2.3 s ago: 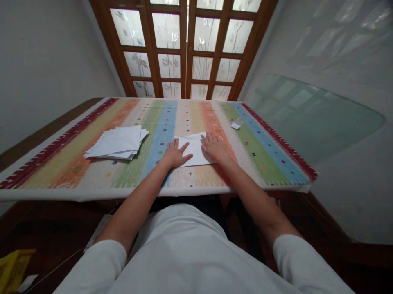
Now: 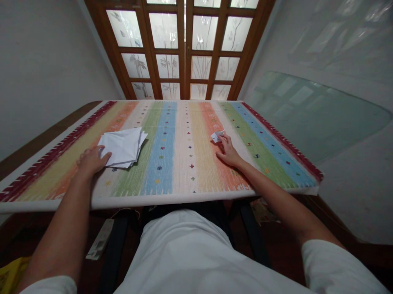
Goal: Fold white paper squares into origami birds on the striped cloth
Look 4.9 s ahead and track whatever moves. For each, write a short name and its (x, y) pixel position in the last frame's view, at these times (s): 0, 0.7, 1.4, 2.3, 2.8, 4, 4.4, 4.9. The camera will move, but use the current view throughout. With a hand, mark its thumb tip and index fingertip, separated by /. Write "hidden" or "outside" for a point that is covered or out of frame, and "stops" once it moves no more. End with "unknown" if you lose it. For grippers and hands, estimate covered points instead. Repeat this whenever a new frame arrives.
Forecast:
white origami bird: (217, 136) (195, 136) (192, 142) (190, 145) (193, 152) (191, 149) stops
left hand: (109, 153)/(104, 152) (196, 148)/(193, 140) (193, 148)/(189, 147) (194, 149)/(187, 147) (194, 154)/(192, 152) (190, 148)/(185, 142) (190, 146)/(184, 141) (187, 148)/(185, 140)
right hand: (216, 152)/(215, 135) (194, 144)/(191, 134) (193, 148)/(194, 142) (194, 147)/(196, 139) (193, 148)/(194, 143) (192, 152)/(192, 146) (191, 152)/(191, 140) (191, 153)/(189, 141)

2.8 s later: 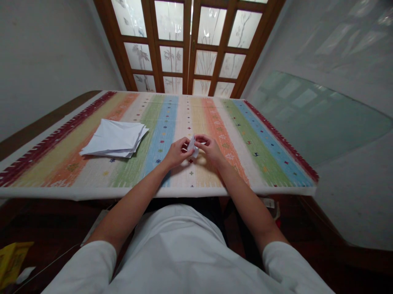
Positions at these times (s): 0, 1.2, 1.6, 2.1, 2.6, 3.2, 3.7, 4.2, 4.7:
left hand: (194, 150)/(191, 148) (190, 143)/(184, 137) (190, 141)/(184, 136) (186, 143)/(185, 135) (187, 144)/(184, 135) (186, 141)/(180, 132) (191, 144)/(186, 137) (193, 145)/(187, 138) (190, 141)/(183, 136)

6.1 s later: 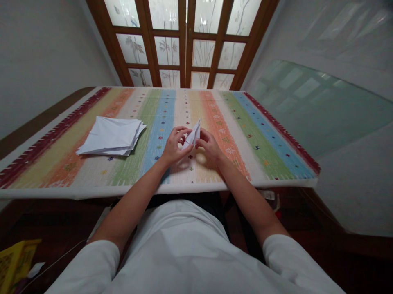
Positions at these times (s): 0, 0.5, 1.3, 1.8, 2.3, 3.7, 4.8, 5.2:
left hand: (193, 145)/(193, 132) (194, 145)/(192, 134) (189, 142)/(188, 138) (187, 142)/(190, 138) (192, 145)/(191, 141) (192, 140)/(190, 136) (185, 130)/(189, 132) (189, 134)/(189, 133)

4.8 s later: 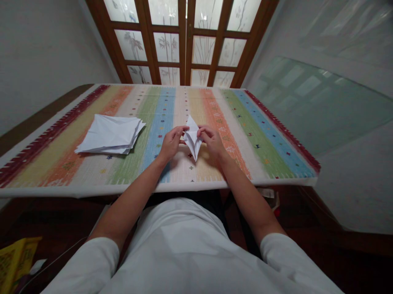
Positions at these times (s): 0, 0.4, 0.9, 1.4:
left hand: (185, 129)/(189, 130) (189, 132)/(189, 131) (186, 130)/(187, 129) (192, 139)/(189, 137)
right hand: (197, 134)/(198, 137) (195, 137)/(196, 130) (194, 137)/(195, 140) (191, 140)/(191, 132)

